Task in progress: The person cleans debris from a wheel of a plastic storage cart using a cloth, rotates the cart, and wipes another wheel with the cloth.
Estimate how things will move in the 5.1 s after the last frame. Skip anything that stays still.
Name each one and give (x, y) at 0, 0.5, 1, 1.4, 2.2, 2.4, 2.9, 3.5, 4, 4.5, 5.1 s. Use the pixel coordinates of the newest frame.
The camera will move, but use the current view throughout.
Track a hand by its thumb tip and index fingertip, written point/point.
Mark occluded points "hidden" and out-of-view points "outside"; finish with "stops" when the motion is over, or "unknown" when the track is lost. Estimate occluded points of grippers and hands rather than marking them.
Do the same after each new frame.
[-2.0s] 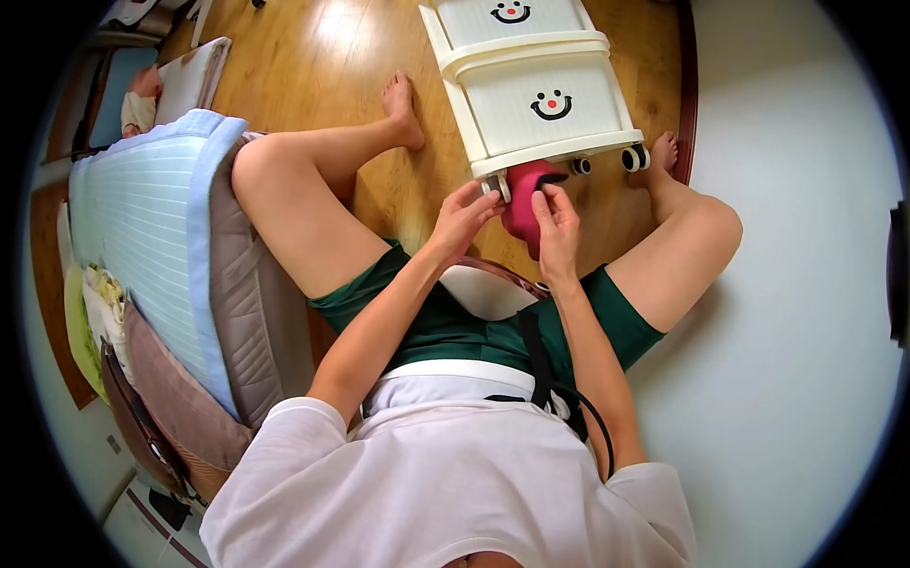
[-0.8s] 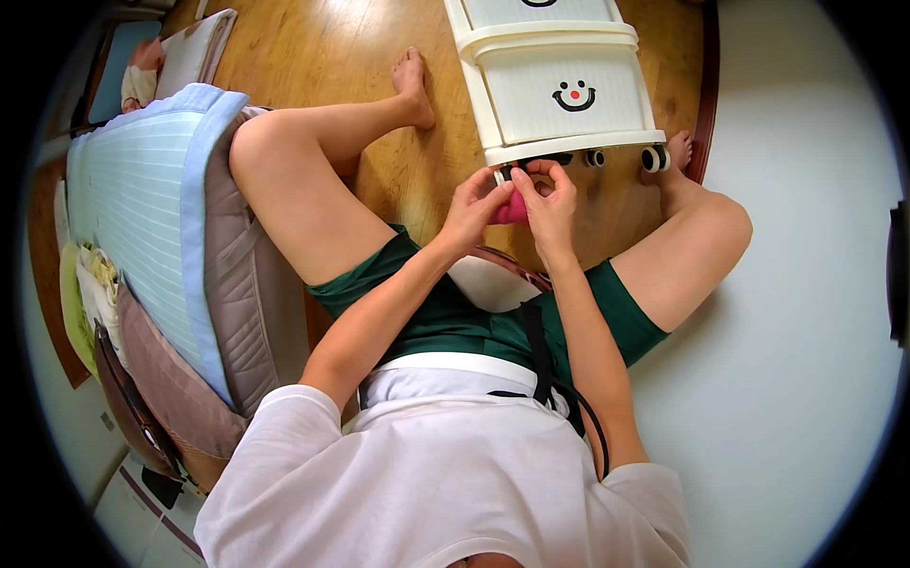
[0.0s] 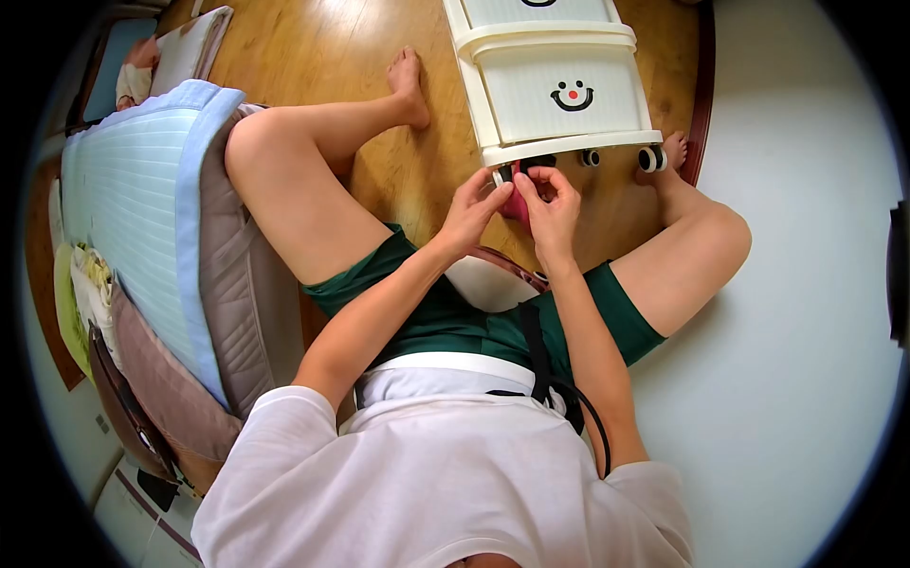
right hand: (520, 176)/(525, 177) (525, 194)/(531, 193) (546, 188)/(552, 182) (526, 194)/(534, 176) (515, 188)/(519, 179) (518, 173)/(522, 172) (521, 193)/(526, 188) (538, 191)/(545, 182) (525, 184)/(525, 174) (539, 198)/(537, 193) (530, 171)/(523, 165)

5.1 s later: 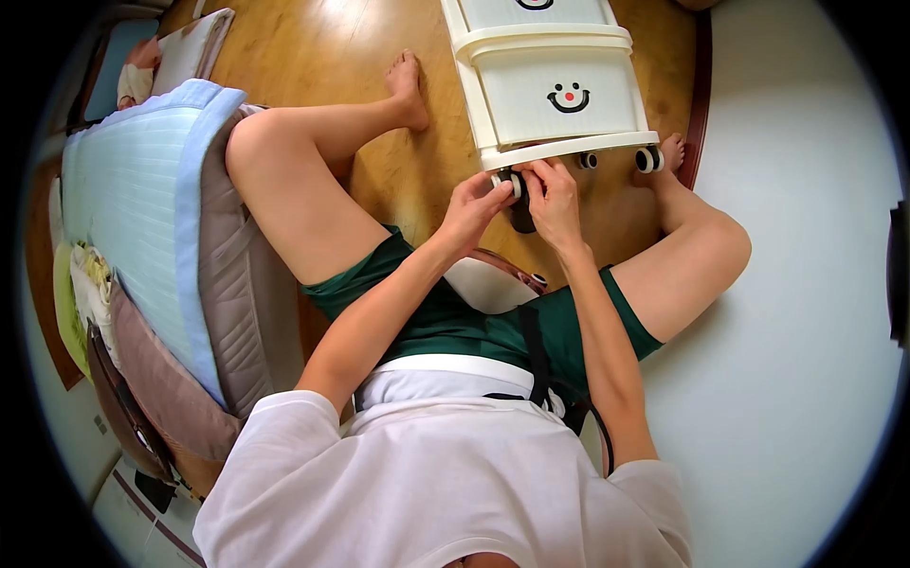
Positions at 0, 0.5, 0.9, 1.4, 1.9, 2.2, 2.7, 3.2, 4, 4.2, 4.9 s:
pink and black cloth: (522, 206) (517, 208) (523, 209) (549, 194) (522, 201) stops
right hand: (527, 171)/(520, 165) (529, 183)/(524, 183) (530, 203)/(528, 201) (565, 206)/(565, 203) (525, 189)/(527, 176) (517, 184)/(521, 175) (518, 168)/(517, 167) (529, 198)/(533, 194) (522, 186)/(524, 180) (525, 191)/(528, 186) (517, 162)/(519, 160)

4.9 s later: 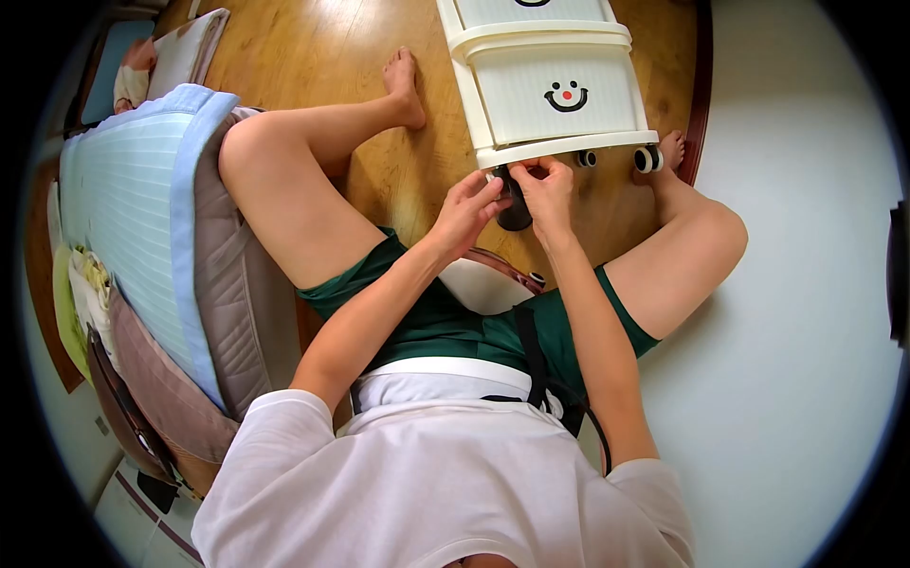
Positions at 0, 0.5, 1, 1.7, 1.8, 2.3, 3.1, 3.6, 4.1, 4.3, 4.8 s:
pink and black cloth: (513, 203) (516, 204) (538, 202) (530, 205) (520, 198) (517, 191) (509, 198) (523, 193) (532, 189) (528, 190) (511, 192)
right hand: (514, 163)/(515, 161) (516, 201)/(522, 198) (564, 195)/(566, 196) (547, 185)/(563, 170) (527, 193)/(538, 167) (519, 186)/(520, 180) (511, 172)/(518, 179) (525, 200)/(528, 209) (547, 190)/(550, 190) (539, 187)/(541, 180) (512, 178)/(518, 177)

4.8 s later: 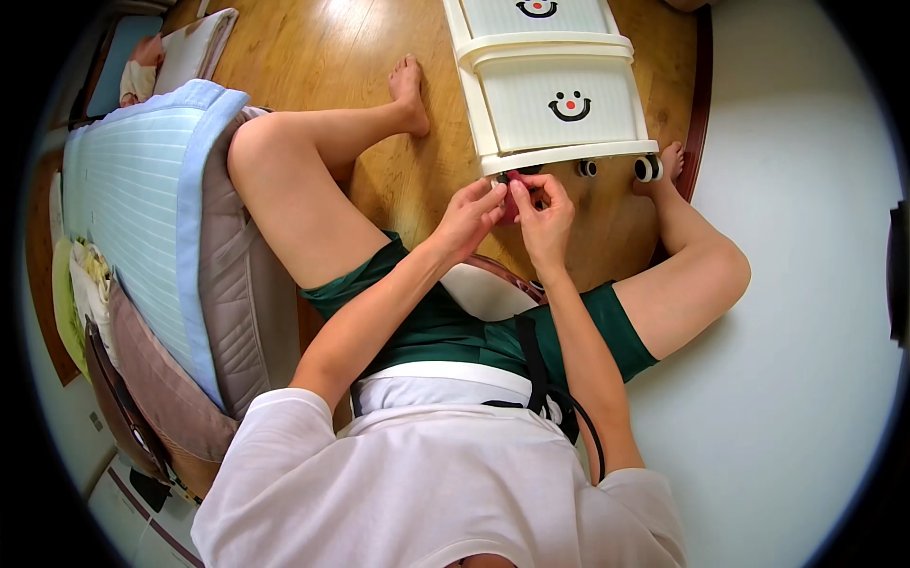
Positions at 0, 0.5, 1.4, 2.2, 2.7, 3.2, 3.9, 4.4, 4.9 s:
pink and black cloth: (515, 199) (515, 206) (517, 201) (515, 208) (521, 200) (528, 211) (530, 209) (533, 206) (540, 195)
left hand: (502, 186)/(510, 180) (502, 187)/(508, 181) (499, 186)/(509, 183) (500, 185)/(515, 187) (497, 184)/(513, 186) (489, 185)/(506, 181) (480, 189)/(491, 184) (499, 185)/(512, 178) (502, 187)/(517, 174)
right hand: (516, 185)/(522, 185) (523, 170)/(522, 177) (518, 175)/(519, 173) (526, 199)/(521, 187) (521, 217)/(519, 210) (541, 205)/(548, 193) (536, 208)/(540, 199) (545, 203)/(552, 192) (563, 194)/(565, 181)

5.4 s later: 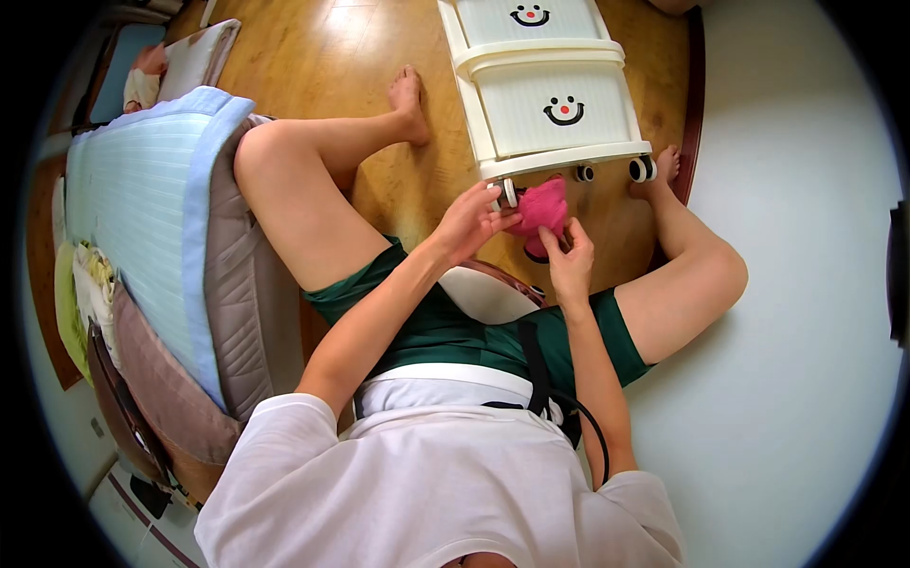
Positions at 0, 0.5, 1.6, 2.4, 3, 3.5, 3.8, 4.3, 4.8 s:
pink and black cloth: (542, 216) (542, 228) (522, 208) (515, 209) (518, 215) (531, 202) (525, 207) (522, 205) (516, 203)
right hand: (541, 226)/(549, 223) (556, 214)/(554, 215) (518, 198)/(526, 192) (525, 210)/(522, 200) (526, 225)/(526, 217) (525, 202)/(527, 193) (528, 207)/(528, 198) (526, 211)/(530, 200) (517, 180)/(521, 177)

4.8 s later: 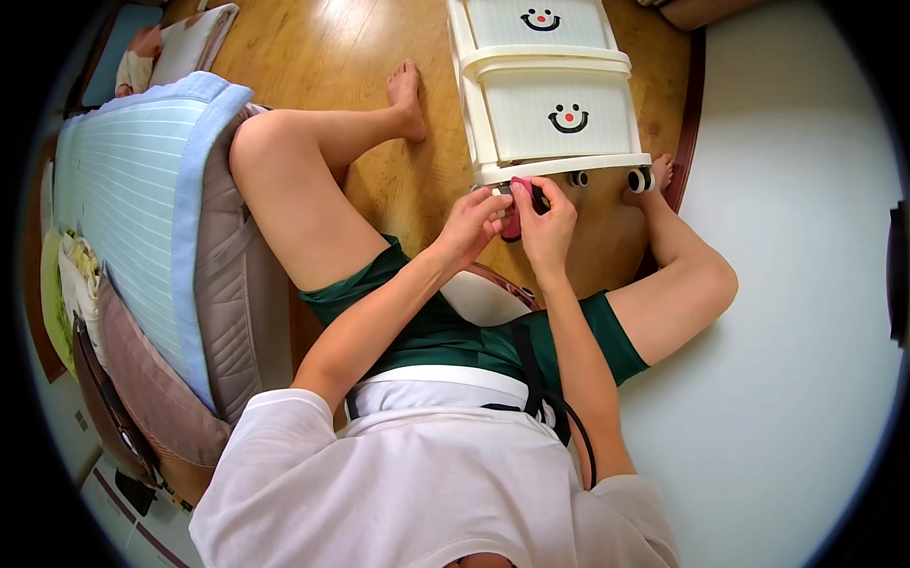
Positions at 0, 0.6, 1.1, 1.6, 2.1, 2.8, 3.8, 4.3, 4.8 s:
pink and black cloth: (519, 209) (514, 215) (514, 214) (516, 217) (536, 223) (520, 204) (521, 209) (525, 210) (540, 202)
right hand: (522, 186)/(525, 183) (521, 209)/(525, 205) (522, 186)/(526, 183) (519, 226)/(522, 218) (556, 216)/(559, 212) (515, 206)/(522, 187) (518, 201)/(529, 194) (520, 218)/(528, 207) (550, 204)/(552, 193)

